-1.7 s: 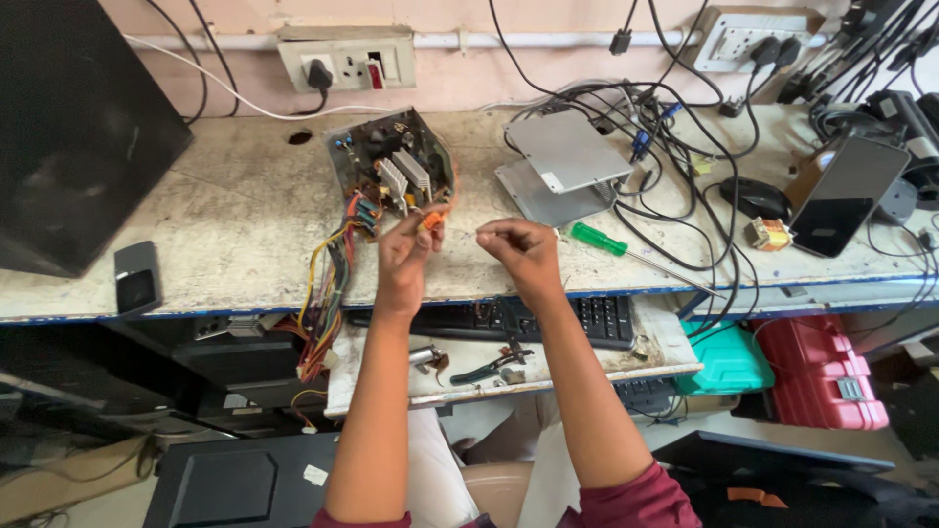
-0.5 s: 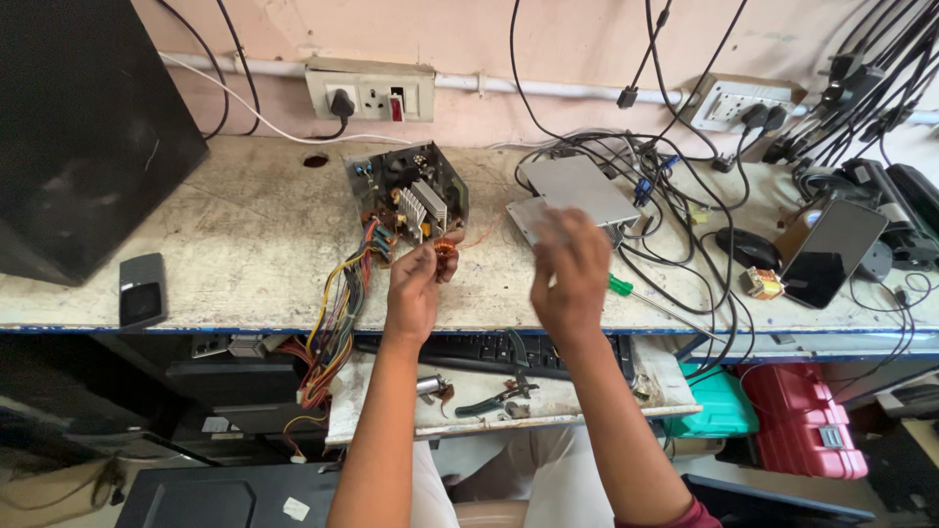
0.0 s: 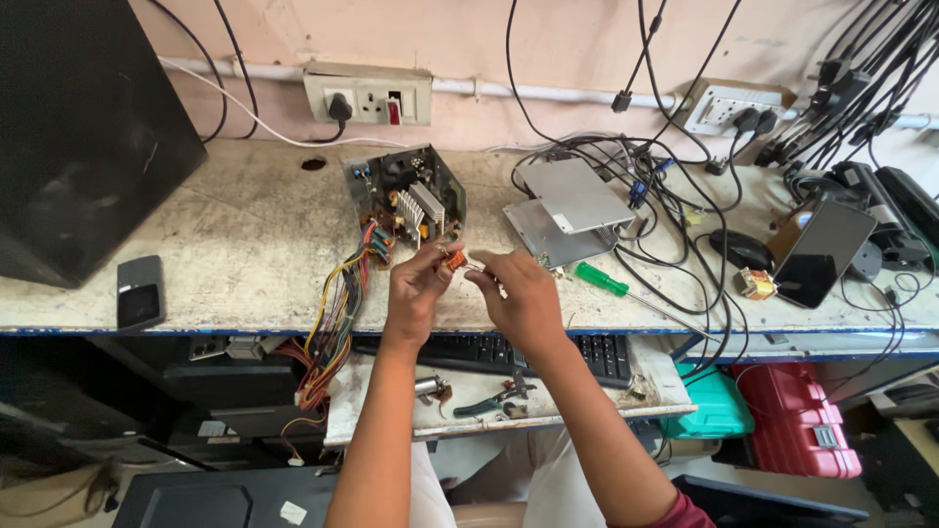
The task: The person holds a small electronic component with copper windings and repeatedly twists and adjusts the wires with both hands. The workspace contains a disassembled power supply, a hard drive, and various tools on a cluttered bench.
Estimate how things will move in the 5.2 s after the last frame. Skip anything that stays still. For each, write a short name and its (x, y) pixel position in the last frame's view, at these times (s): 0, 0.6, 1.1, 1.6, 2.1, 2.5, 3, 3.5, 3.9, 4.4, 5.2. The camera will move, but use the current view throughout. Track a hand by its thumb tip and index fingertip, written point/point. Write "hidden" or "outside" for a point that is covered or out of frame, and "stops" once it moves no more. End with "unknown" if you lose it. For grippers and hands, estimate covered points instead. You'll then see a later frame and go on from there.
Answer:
small copper-wound toroidal coil: (455, 260) (441, 255) (459, 259) (482, 265) (489, 268) (481, 259) (489, 270) (471, 252) (468, 252) (475, 253) (484, 258)
left hand: (454, 269)/(461, 249) (440, 269)/(446, 239) (456, 275)/(457, 241) (491, 282)/(486, 253) (501, 283)/(496, 256) (486, 274)/(483, 247) (497, 284)/(495, 260) (475, 269)/(471, 242) (473, 269)/(468, 243) (482, 266)/(474, 234) (493, 275)/(486, 248)
right hand: (470, 275)/(473, 254) (459, 272)/(459, 257) (474, 274)/(476, 267) (500, 271)/(499, 269) (502, 275)/(501, 268) (495, 273)/(496, 264) (499, 276)/(497, 276) (505, 264)/(498, 270) (498, 268)/(491, 274) (494, 268)/(488, 268) (502, 262)/(495, 261)

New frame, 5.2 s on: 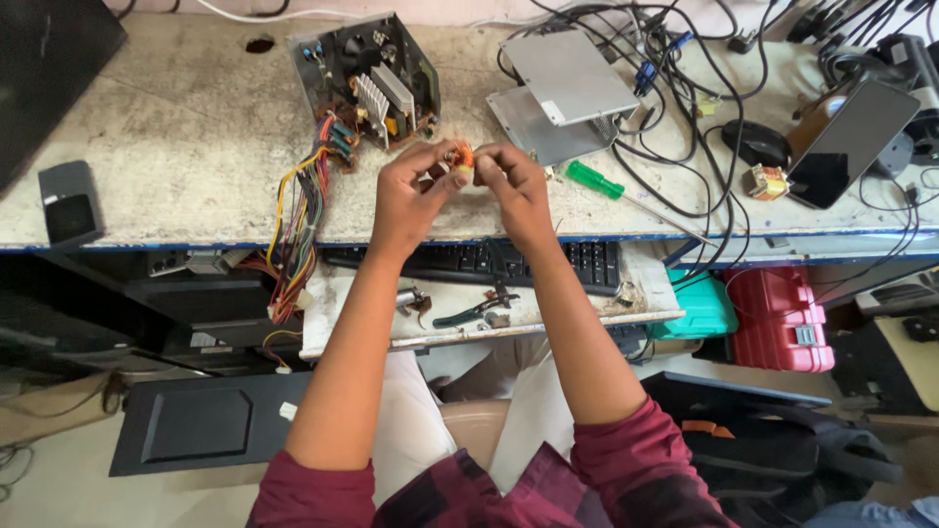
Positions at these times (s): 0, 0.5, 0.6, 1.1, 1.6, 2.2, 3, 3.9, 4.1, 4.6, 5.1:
small copper-wound toroidal coil: (461, 158) (447, 150) (445, 149) (463, 162) (460, 171) (462, 181) hidden (489, 190) (494, 197) stops
left hand: (470, 179)/(462, 146) (451, 168)/(445, 134) (450, 169)/(445, 137) (466, 184)/(467, 160) (476, 186)/(478, 179) (485, 205)/(475, 185) (489, 205)/(483, 187) (491, 208)/(490, 176) (485, 212)/(494, 184) (490, 214)/(497, 180) (492, 209)/(502, 179)
right hand: (482, 163)/(474, 162) (472, 173)/(469, 165) (475, 173)/(472, 167) (473, 178)/(471, 170) (467, 159)/(463, 152) (472, 181)/(471, 165) (492, 187)/(499, 188) (494, 182)/(507, 176) (488, 235)/(506, 183) (494, 192)/(482, 192) (515, 241)/(540, 222)

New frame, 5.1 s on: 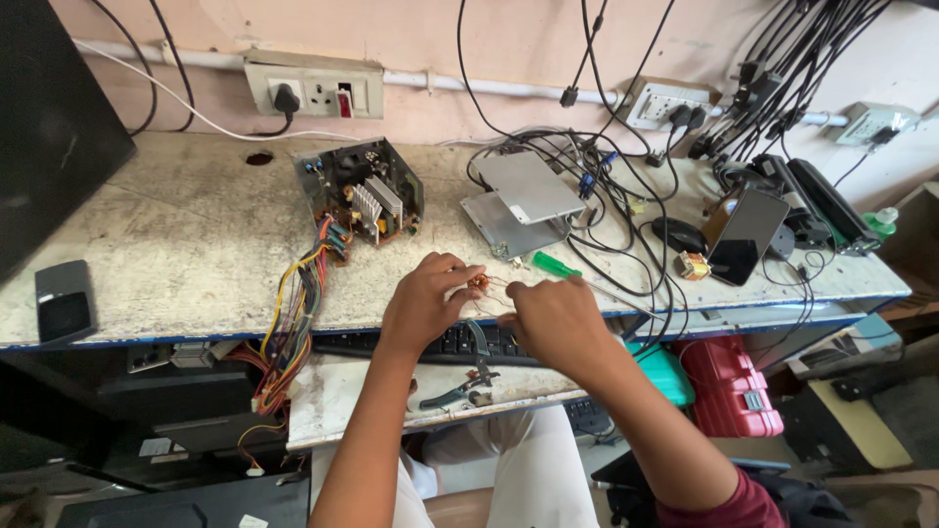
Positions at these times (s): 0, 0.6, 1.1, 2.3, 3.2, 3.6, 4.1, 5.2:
small copper-wound toroidal coil: (478, 282) (468, 276) (463, 275) (441, 272) (448, 271) stops
left hand: (474, 296)/(482, 270) (471, 289)/(473, 263) (459, 280)/(468, 275) (435, 261)/(447, 263) (459, 288)/(455, 261) (460, 282)/(449, 256) stops
right hand: (497, 322)/(516, 304) (680, 195)/(644, 199) (518, 198)/(533, 156) (462, 268)/(447, 260) (463, 254)/(464, 247) (462, 259)/(460, 252) (456, 268)/(451, 264) (466, 261)/(469, 256)

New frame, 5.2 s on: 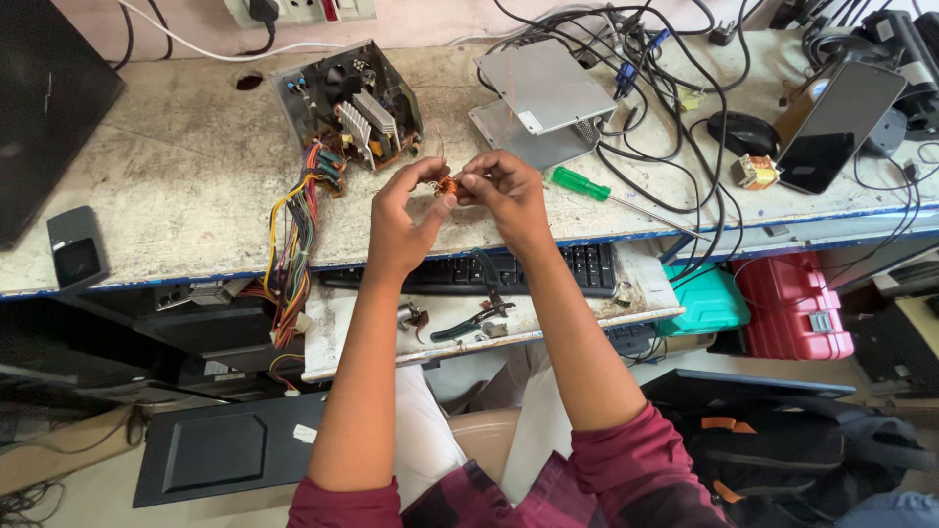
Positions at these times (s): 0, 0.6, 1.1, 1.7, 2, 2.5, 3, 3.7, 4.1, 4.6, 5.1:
small copper-wound toroidal coil: (449, 188) (457, 188) (445, 192) (454, 176) (465, 171) (460, 173) stops
left hand: (455, 196)/(440, 165) (470, 206)/(451, 177) (463, 204)/(447, 180) (457, 199)/(443, 165) (446, 187)/(443, 168) (440, 184)/(440, 183) (433, 187)/(430, 190) (432, 191)/(429, 195) (438, 185)/(435, 182) (458, 194)/(453, 191) (448, 186)/(443, 186)
right hand: (468, 177)/(471, 171) (474, 171)/(472, 156) (459, 191)/(454, 176) (460, 172)/(464, 169) (476, 164)/(477, 159) (476, 169)/(472, 155) (461, 188)/(465, 173) (457, 188)/(465, 147) (461, 172)/(454, 173) (468, 167)/(464, 174) (464, 166)/(453, 160)

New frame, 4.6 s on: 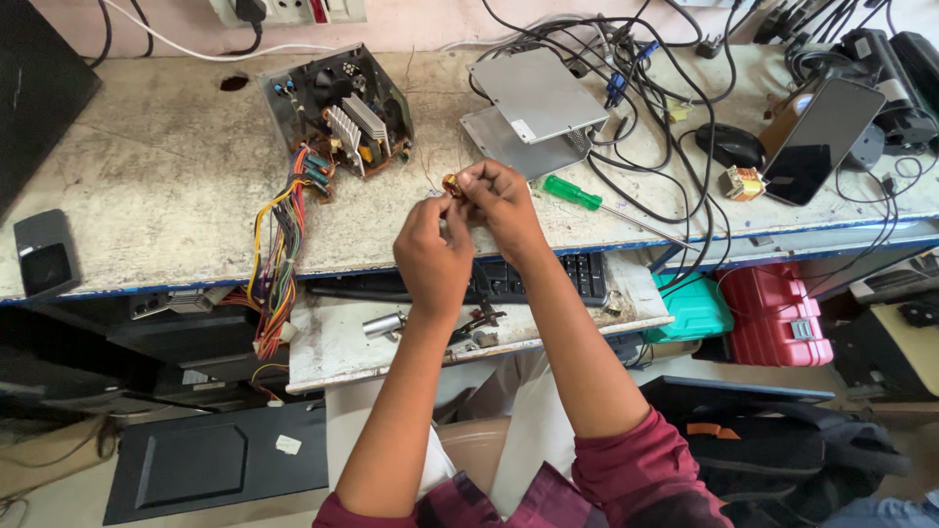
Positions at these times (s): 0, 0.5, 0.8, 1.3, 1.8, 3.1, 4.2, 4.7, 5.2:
small copper-wound toroidal coil: (453, 186) (450, 183) (444, 192) (449, 198) (440, 215) (433, 214) (457, 192) (433, 191) (442, 178)
left hand: (455, 205)/(450, 202) (445, 197)/(440, 197) (433, 203)/(432, 196) (434, 213)/(435, 211) (429, 229)/(424, 231) (417, 226)/(415, 228) (472, 206)/(451, 165) (446, 206)/(417, 157) (436, 197)/(410, 167)
right hand: (465, 177)/(460, 184) (460, 177)/(449, 170) (454, 193)/(440, 180) (454, 214)/(445, 184) (444, 230)/(431, 205) (434, 232)/(426, 205) (475, 182)/(469, 172) (448, 210)/(442, 175) (470, 193)/(455, 173)

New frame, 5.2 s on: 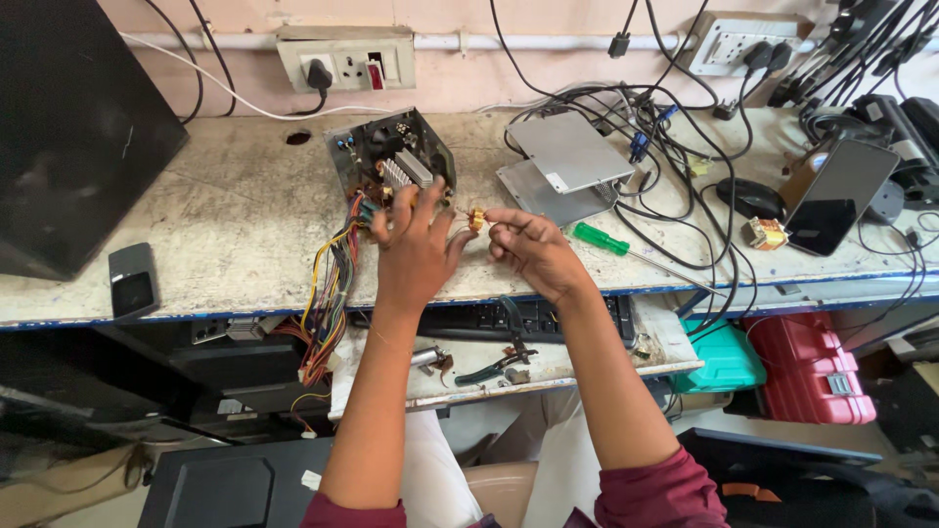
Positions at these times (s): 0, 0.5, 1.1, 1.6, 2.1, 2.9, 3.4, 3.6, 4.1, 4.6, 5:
small copper-wound toroidal coil: (477, 220) (473, 218) (492, 224) (492, 226) (494, 235) (487, 218) (484, 218) (487, 219) (488, 221) stops
left hand: (472, 237)/(450, 210) (474, 234)/(461, 207) (496, 241)/(493, 201) (500, 246)/(493, 207) (496, 249)/(499, 220) (479, 224)/(480, 186) (486, 225)/(496, 198) (488, 224)/(499, 204) (487, 224)/(499, 211) (489, 231)/(501, 210) (492, 237)/(502, 216)
right hand: (501, 234)/(488, 216) (498, 228)/(486, 218) (512, 221)/(504, 226) (505, 223)/(496, 221) (506, 233)/(497, 238) (503, 230)/(500, 229) (501, 227)/(495, 231) (499, 225)/(497, 226) (491, 239)/(493, 237) (505, 231)/(506, 232) (505, 227)/(504, 219)

